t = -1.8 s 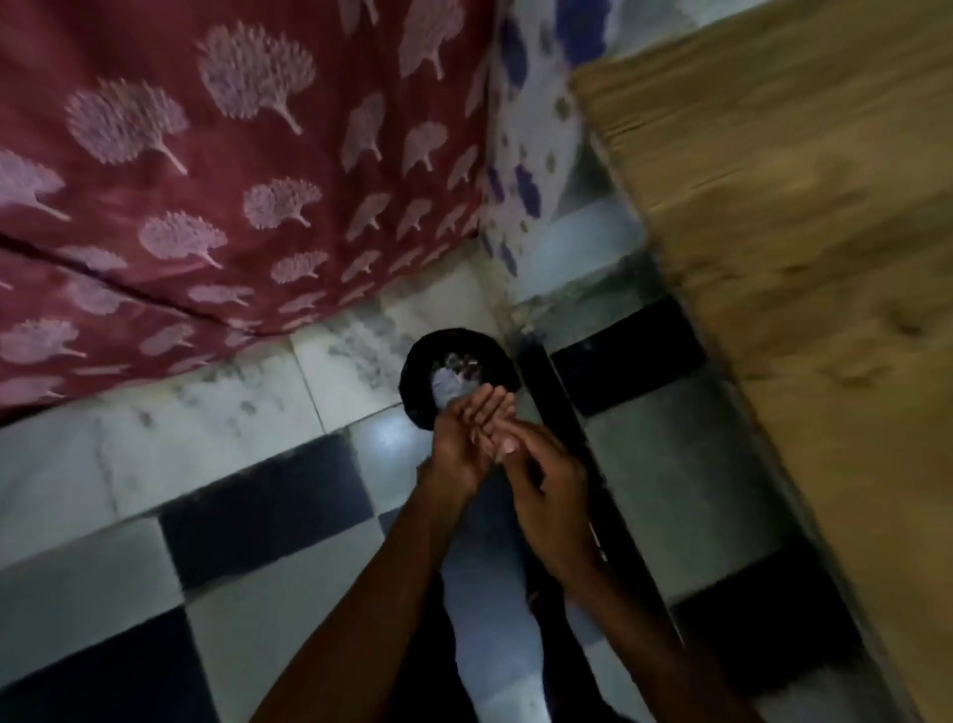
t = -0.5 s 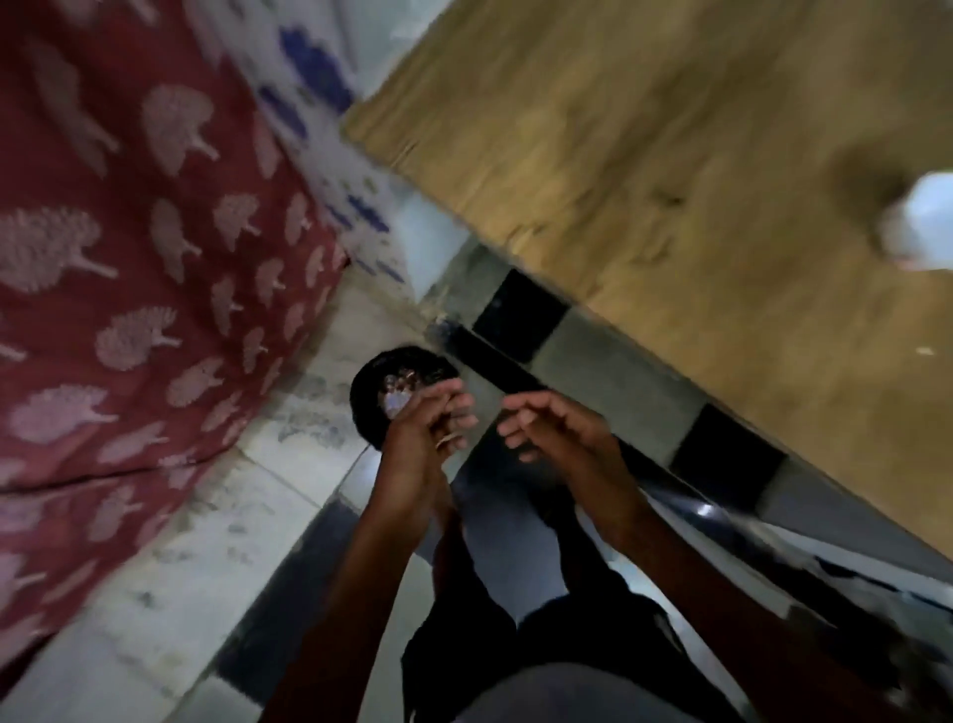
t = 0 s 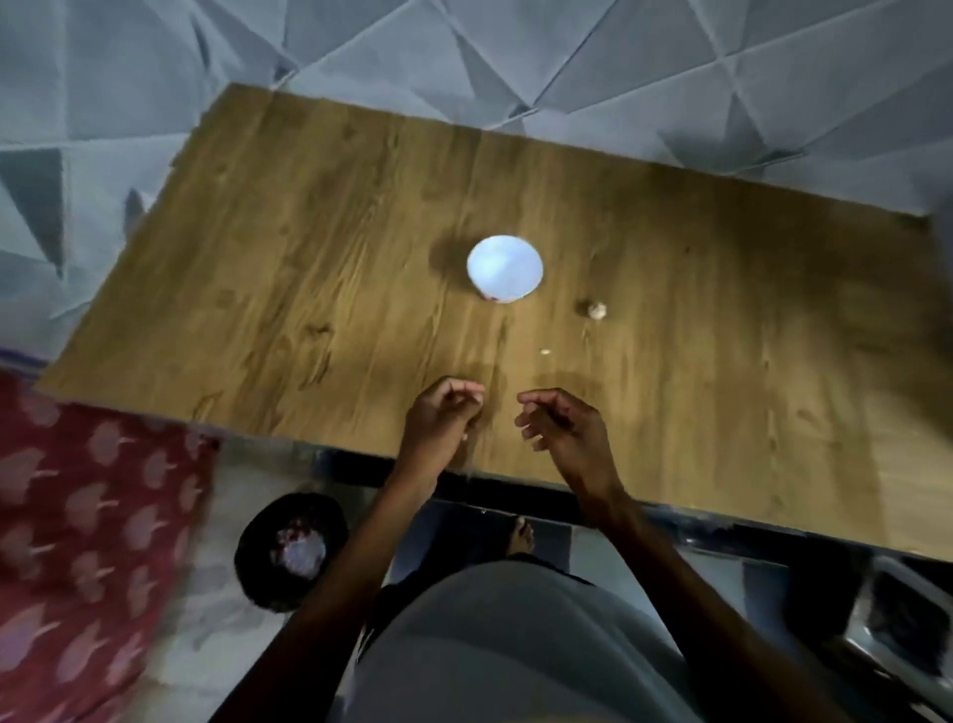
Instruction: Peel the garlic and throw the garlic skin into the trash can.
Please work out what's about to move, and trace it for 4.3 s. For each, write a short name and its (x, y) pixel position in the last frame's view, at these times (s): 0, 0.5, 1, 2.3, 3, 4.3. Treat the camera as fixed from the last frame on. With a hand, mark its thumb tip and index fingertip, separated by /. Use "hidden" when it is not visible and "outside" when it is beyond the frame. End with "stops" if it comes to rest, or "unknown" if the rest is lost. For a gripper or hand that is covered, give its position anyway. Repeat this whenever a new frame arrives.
left hand: (475, 400)/(483, 397) (535, 353)/(550, 342) (508, 262)/(511, 273) (596, 316)/(590, 308) (595, 313)/(594, 302) (569, 371)/(570, 340)
right hand: (534, 413)/(520, 404) (610, 367)/(594, 356) (612, 323)/(602, 316) (605, 316)/(611, 313) (605, 310)/(605, 310) (626, 369)/(616, 370)

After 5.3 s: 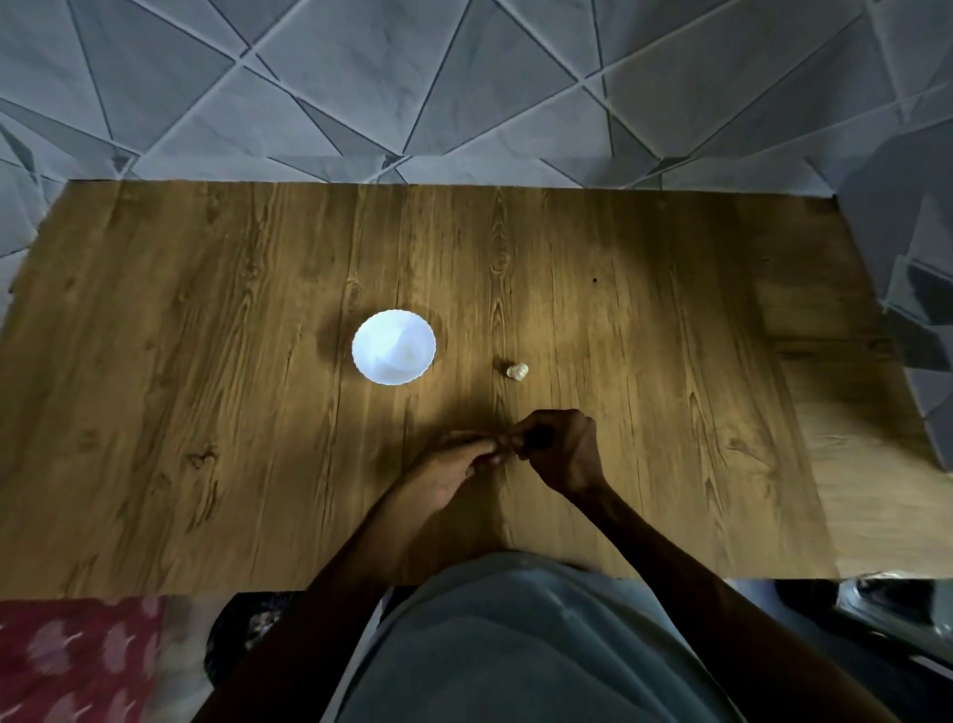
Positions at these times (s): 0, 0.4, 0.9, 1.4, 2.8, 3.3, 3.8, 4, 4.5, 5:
garlic clove: (506, 444) (508, 449) (510, 449) (513, 445) (500, 436) (497, 433) (501, 438) (505, 437) (504, 435) (466, 429)
left hand: (494, 449)/(502, 449) (499, 452)/(506, 448) (507, 443)/(513, 448) (495, 463)/(505, 455) (497, 438)/(499, 426) (496, 437)/(502, 423) (498, 442)/(500, 431) (497, 443)/(504, 434) (503, 434)/(508, 420) (460, 436)/(466, 433)

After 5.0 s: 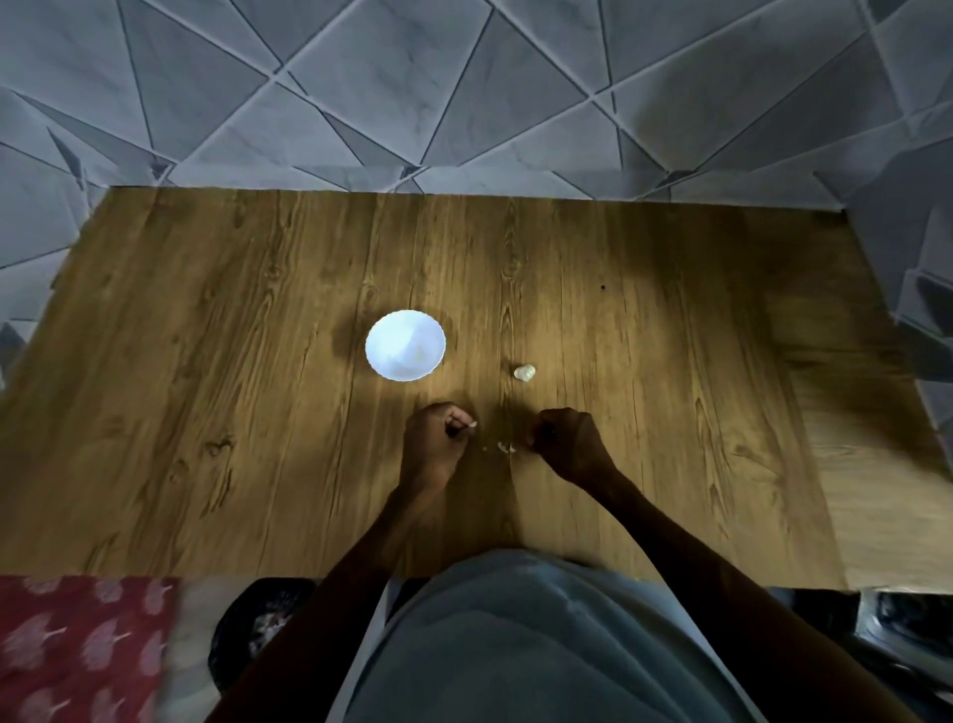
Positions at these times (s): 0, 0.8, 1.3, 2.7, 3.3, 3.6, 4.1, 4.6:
bits of garlic skin: (505, 447) hidden hidden hidden (416, 456) (414, 462) (378, 487) outside
left hand: (467, 433)/(473, 430) (436, 443)/(446, 430) (459, 410)/(487, 405) (430, 417)/(449, 401) (413, 421)/(432, 408) (416, 425)/(437, 416) (375, 459)/(379, 446) (94, 718)/(80, 693)
right hand: (534, 441)/(529, 441) (533, 465)/(513, 461) (478, 426)/(467, 431) (437, 451)/(427, 449) (526, 459)/(520, 457) (522, 466)/(520, 469) (371, 504)/(356, 490) outside

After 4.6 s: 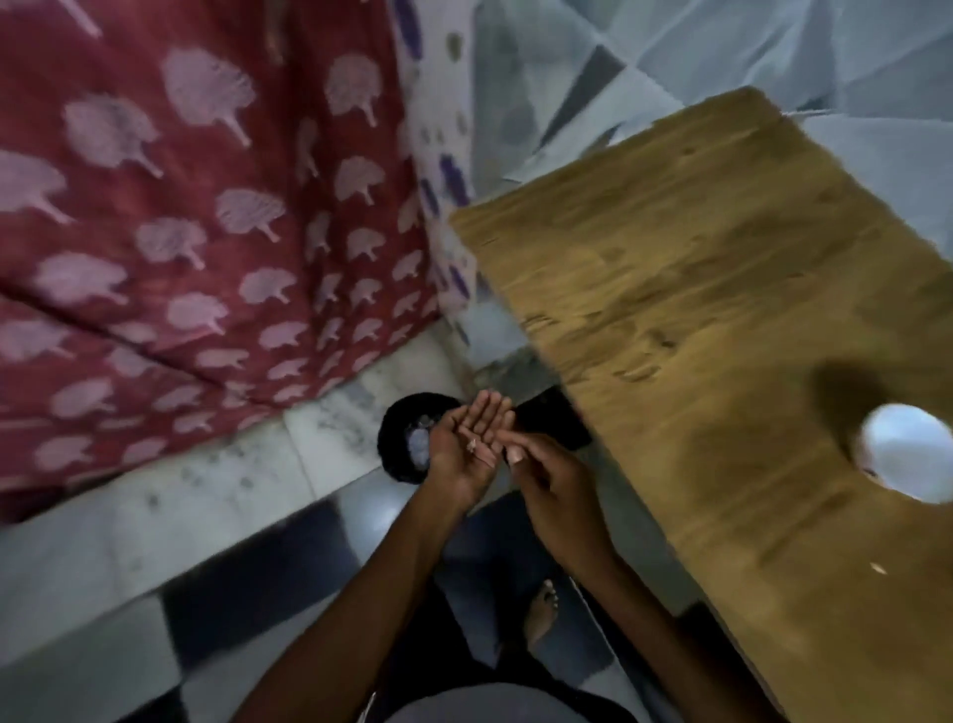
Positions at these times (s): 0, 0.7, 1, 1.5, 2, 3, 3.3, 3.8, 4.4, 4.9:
left hand: (470, 415)/(496, 400) (393, 422)/(412, 430) (388, 416)/(408, 418) (418, 389)/(434, 388) (787, 550)/(809, 555) (911, 446)/(896, 452) (886, 439)/(873, 429) outside outside outside
right hand: (510, 446)/(493, 437) (407, 432)/(406, 428) (407, 426)/(403, 420) (459, 400)/(451, 391) (860, 618)/(852, 598) outside outside outside outside outside

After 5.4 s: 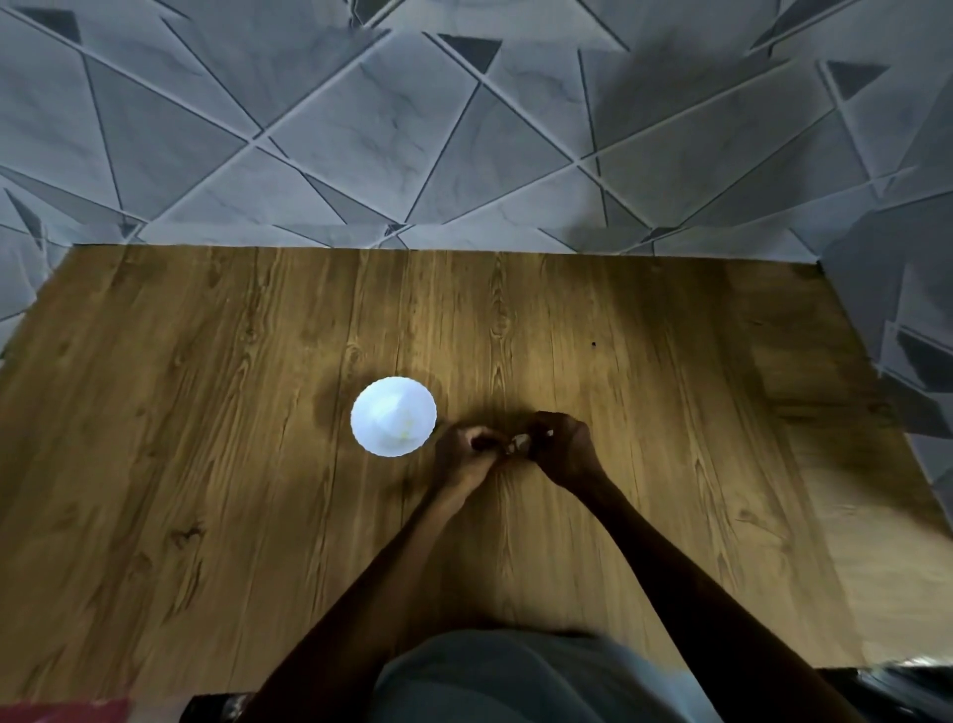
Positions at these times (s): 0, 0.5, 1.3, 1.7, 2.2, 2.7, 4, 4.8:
garlic clove: hidden (518, 479) (519, 502) (520, 513) (518, 515) (517, 518) (500, 507) (489, 508)
left hand: (506, 447)/(507, 440) (507, 484)/(511, 480) (486, 509)/(486, 497) (510, 512)/(514, 503) (511, 516)/(518, 515) (516, 518)/(519, 509) (497, 509)/(495, 505) (485, 511)/(489, 510)
right hand: (521, 437)/(522, 438) (528, 481)/(525, 473) (544, 521)/(541, 514) (533, 512)/(533, 513) (530, 519)/(527, 517) (530, 516)/(528, 514) (527, 500)/(517, 496) (528, 500)/(526, 502)

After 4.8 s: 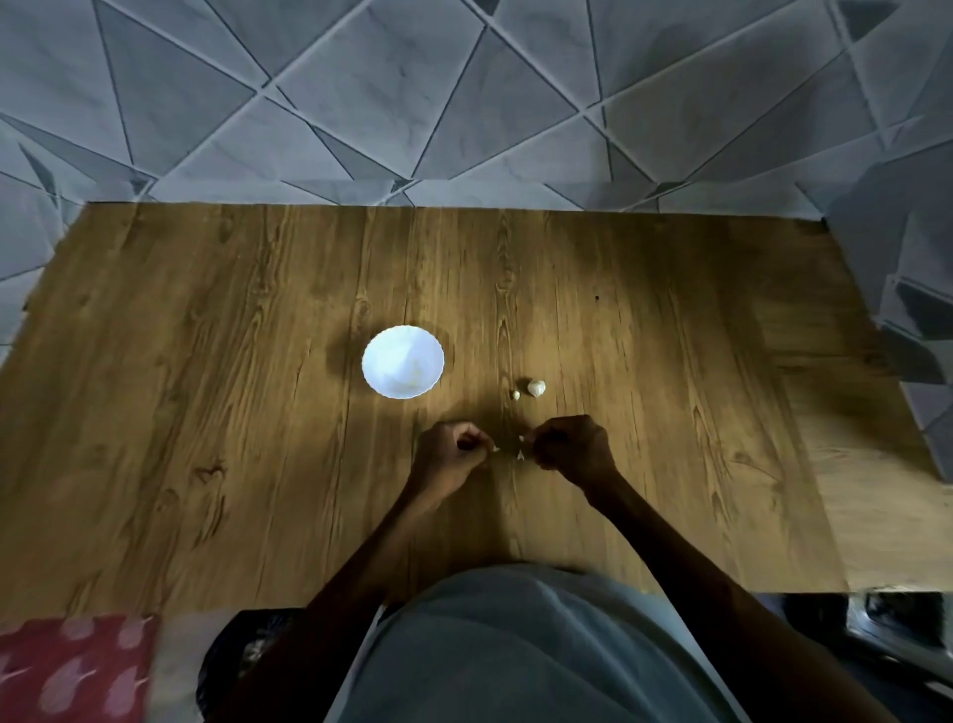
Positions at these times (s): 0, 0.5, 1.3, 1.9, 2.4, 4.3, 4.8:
bits of garlic skin: (520, 456) (520, 456) hidden hidden (460, 456) hidden hidden
left hand: (491, 450)/(494, 448) (495, 448)/(501, 452) (455, 438)/(467, 435) (457, 426)/(483, 414) (457, 426)/(470, 416) (218, 712)/(234, 680) outside/(168, 716)
right hand: (532, 440)/(530, 442) (550, 456)/(544, 456) (519, 460)/(504, 460) (475, 454)/(461, 458) (493, 434)/(482, 431) (231, 701)/(239, 685) outside/(199, 715)

